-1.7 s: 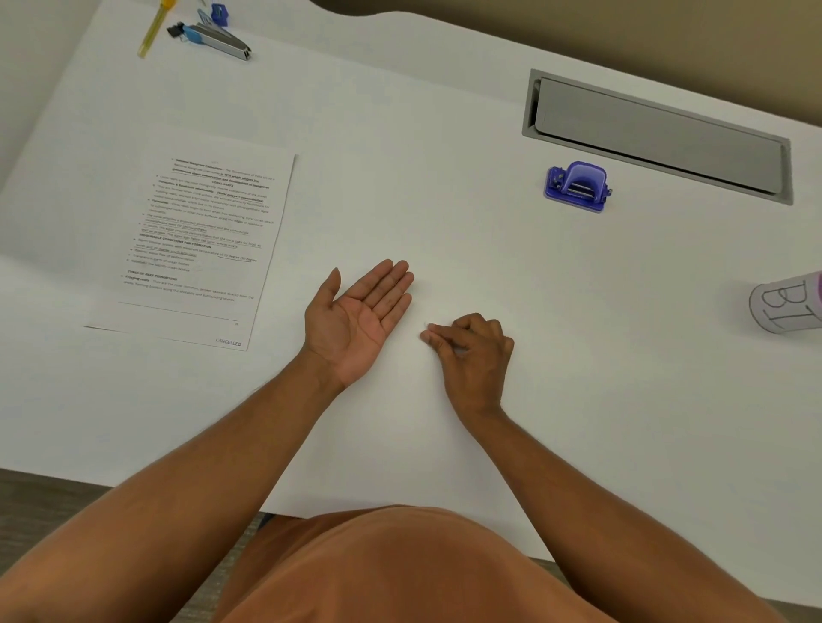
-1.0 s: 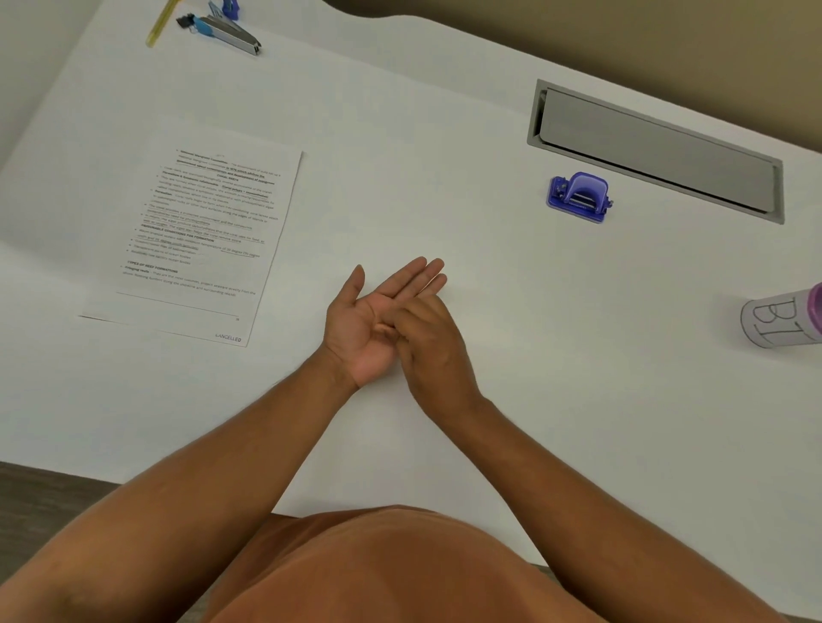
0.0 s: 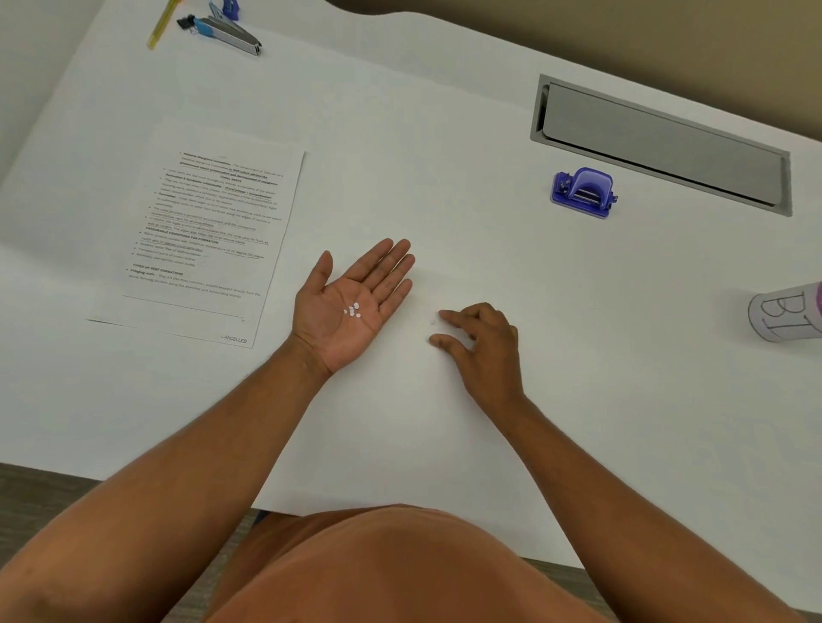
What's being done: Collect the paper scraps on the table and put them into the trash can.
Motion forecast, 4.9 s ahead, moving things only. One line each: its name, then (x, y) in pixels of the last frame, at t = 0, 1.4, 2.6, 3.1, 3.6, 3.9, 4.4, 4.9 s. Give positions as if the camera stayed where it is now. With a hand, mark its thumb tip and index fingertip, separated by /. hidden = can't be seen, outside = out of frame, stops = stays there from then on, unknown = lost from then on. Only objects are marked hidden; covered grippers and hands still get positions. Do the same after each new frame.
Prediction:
small white paper scraps: (352, 310) (388, 322) (365, 308) (389, 323) (383, 315) (364, 306) (370, 307) (376, 312)
left hand: (345, 252)/(399, 254) (387, 265)/(439, 271) (363, 255)/(412, 257) (386, 264)/(440, 270) (380, 259)/(431, 263) (362, 252)/(411, 254) (366, 252)/(415, 255) (372, 257)/(422, 259)
right hand: (433, 334)/(440, 315) (406, 314)/(398, 310) (440, 314)/(439, 322) (415, 315)/(404, 321) (441, 295)/(437, 291) (471, 320)/(463, 314) (446, 318)/(446, 319) (457, 316)/(447, 321)

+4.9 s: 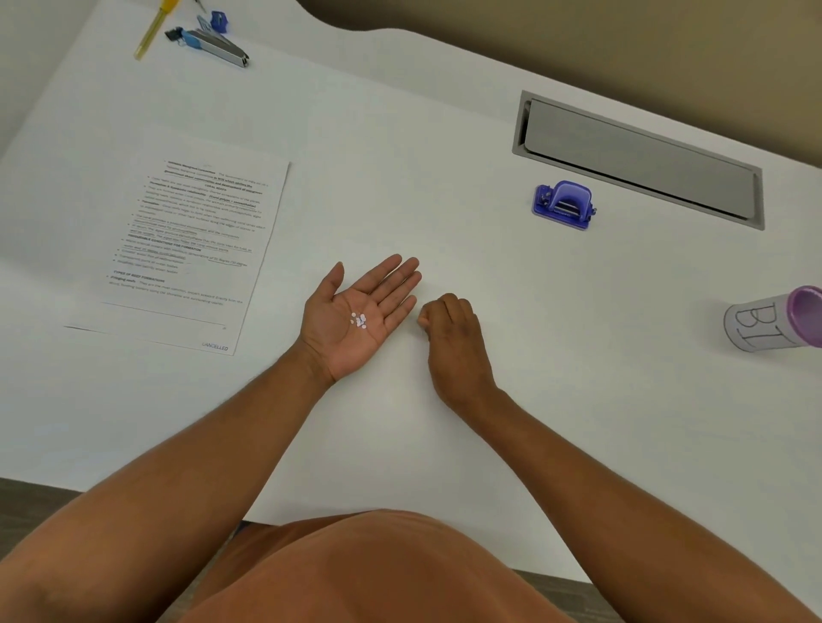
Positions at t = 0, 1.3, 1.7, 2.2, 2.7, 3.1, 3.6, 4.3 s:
small white paper scraps: (358, 320) (352, 312) (354, 316) (363, 322) (375, 324) (334, 306) (343, 310) (373, 320)
left hand: (355, 266)/(405, 268) (352, 258)/(401, 261) (353, 262)/(402, 264) (360, 267)/(411, 268) (374, 269)/(425, 276) (332, 254)/(384, 254) (342, 256)/(392, 258) (368, 264)/(423, 268)
right hand: (438, 325)/(429, 330) (434, 328)/(436, 320) (441, 325)/(440, 327) (433, 328)/(424, 332) (406, 315)/(399, 314) (492, 307)/(484, 308) (434, 324)/(436, 332) (408, 316)/(397, 320)

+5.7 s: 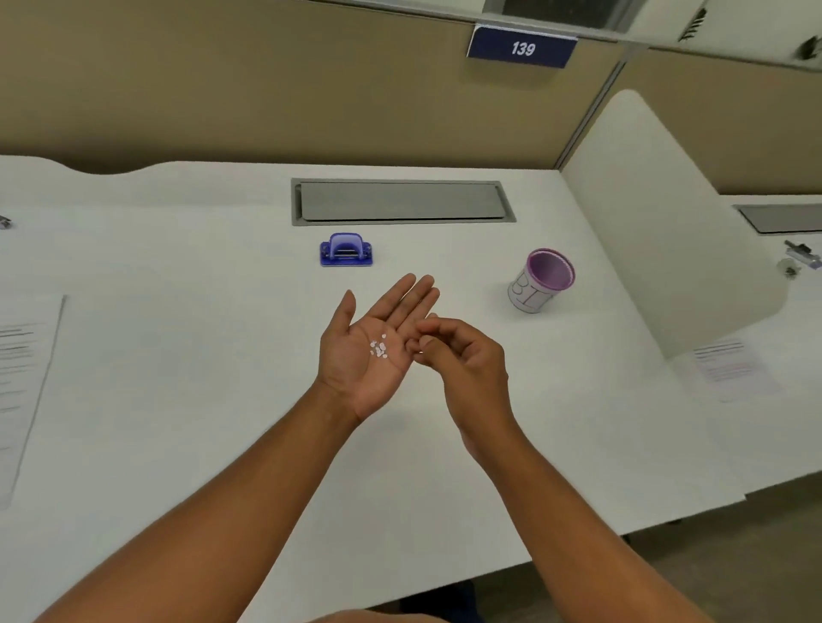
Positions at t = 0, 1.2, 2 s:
small white paper scraps: (379, 348) (555, 280) (555, 280)
left hand: (362, 289)/(416, 287) (527, 193)/(542, 197) (536, 195)/(549, 193)
right hand: (427, 343)/(415, 328) (562, 252)/(544, 230) (555, 272)/(547, 245)

